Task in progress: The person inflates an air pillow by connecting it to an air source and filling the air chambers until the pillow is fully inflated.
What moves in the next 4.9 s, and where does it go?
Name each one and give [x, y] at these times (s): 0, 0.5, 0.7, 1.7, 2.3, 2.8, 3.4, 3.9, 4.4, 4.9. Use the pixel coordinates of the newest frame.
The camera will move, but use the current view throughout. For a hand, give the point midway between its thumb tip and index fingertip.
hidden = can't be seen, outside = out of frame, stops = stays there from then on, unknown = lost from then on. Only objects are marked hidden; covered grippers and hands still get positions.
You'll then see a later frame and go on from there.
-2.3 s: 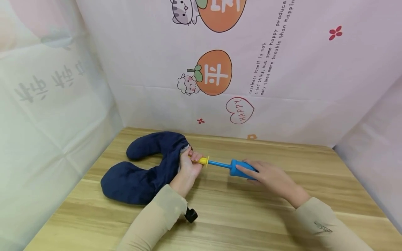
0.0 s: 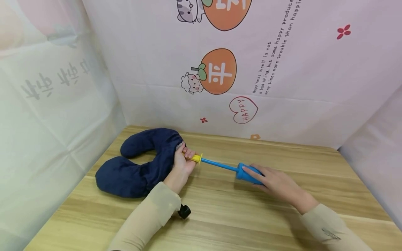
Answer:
navy U-shaped inflatable neck pillow: [149, 172] [155, 175] [158, 175] [152, 174] [156, 174] [157, 174] [154, 174] [155, 174] stops
blue hand pump with yellow nozzle: [242, 172] [221, 167] [216, 167] [248, 165] [220, 163] [224, 163] [251, 169] [235, 165] [220, 163] [242, 167]
left hand: [187, 147] [194, 150] [197, 150] [191, 146] [196, 150] [196, 148] [194, 149] [196, 149] [201, 150] [197, 149]
right hand: [252, 176] [231, 173] [226, 172] [259, 170] [228, 168] [234, 170] [262, 173] [246, 170] [231, 169] [252, 172]

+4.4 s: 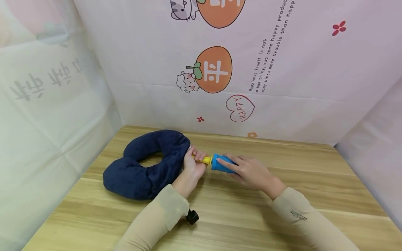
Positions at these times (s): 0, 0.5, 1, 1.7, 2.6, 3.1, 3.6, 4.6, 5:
navy U-shaped inflatable neck pillow: [157, 176] [154, 175] [147, 176] [151, 177] [144, 175] [147, 174] [149, 176] [142, 176] [145, 176]
blue hand pump with yellow nozzle: [217, 162] [239, 166] [246, 169] [212, 167] [240, 170] [229, 169] [210, 167] [242, 172] [228, 170]
left hand: [198, 150] [194, 149] [188, 149] [192, 153] [184, 148] [187, 149] [191, 153] [184, 150] [186, 150]
right hand: [228, 168] [249, 171] [256, 174] [222, 172] [250, 175] [238, 174] [219, 171] [252, 175] [238, 174]

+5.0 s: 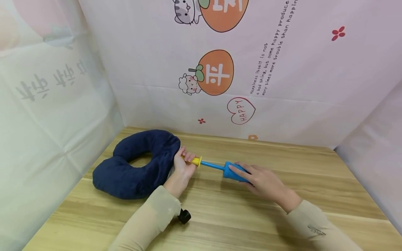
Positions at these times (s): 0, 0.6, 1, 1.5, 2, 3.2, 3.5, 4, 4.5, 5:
blue hand pump with yellow nozzle: [229, 171] [213, 169] [229, 170] [249, 171] [229, 170] [232, 170] [244, 171] [235, 168] [221, 166] [214, 166]
left hand: [188, 151] [195, 153] [193, 150] [191, 149] [191, 149] [193, 150] [190, 150] [190, 148] [192, 149] [196, 150]
right hand: [238, 175] [222, 173] [239, 175] [257, 175] [239, 174] [242, 174] [254, 175] [245, 173] [230, 171] [222, 170]

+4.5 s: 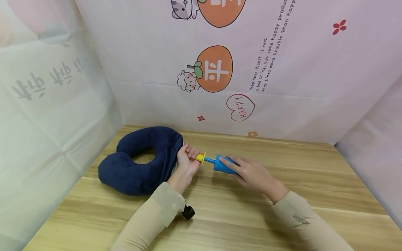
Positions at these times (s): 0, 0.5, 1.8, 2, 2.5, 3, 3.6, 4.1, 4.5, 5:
blue hand pump with yellow nozzle: [220, 164] [213, 164] [237, 168] [230, 166] [214, 163] [221, 165] [244, 170] [230, 166] [218, 164] [219, 164]
right hand: [229, 168] [221, 168] [246, 173] [239, 171] [222, 169] [230, 170] [254, 174] [239, 170] [226, 168] [229, 169]

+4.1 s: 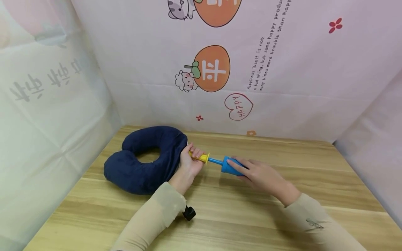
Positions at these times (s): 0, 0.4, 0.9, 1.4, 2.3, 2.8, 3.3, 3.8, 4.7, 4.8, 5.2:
blue hand pump with yellow nozzle: [228, 165] [217, 163] [218, 163] [238, 166] [226, 165] [213, 163] [224, 166] [241, 168] [219, 162] [216, 161] [215, 161]
right hand: [237, 169] [224, 168] [227, 169] [247, 170] [235, 169] [221, 168] [234, 170] [250, 171] [226, 165] stops

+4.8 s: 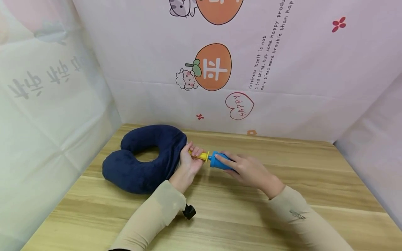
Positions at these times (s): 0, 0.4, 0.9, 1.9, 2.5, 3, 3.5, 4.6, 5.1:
blue hand pump with yellow nozzle: [217, 160] [215, 161] [239, 166] [233, 165] [216, 162] [229, 165] [243, 165] [217, 161] [217, 161]
right hand: [224, 164] [224, 166] [248, 170] [242, 169] [223, 167] [237, 169] [253, 169] [224, 165] [224, 165]

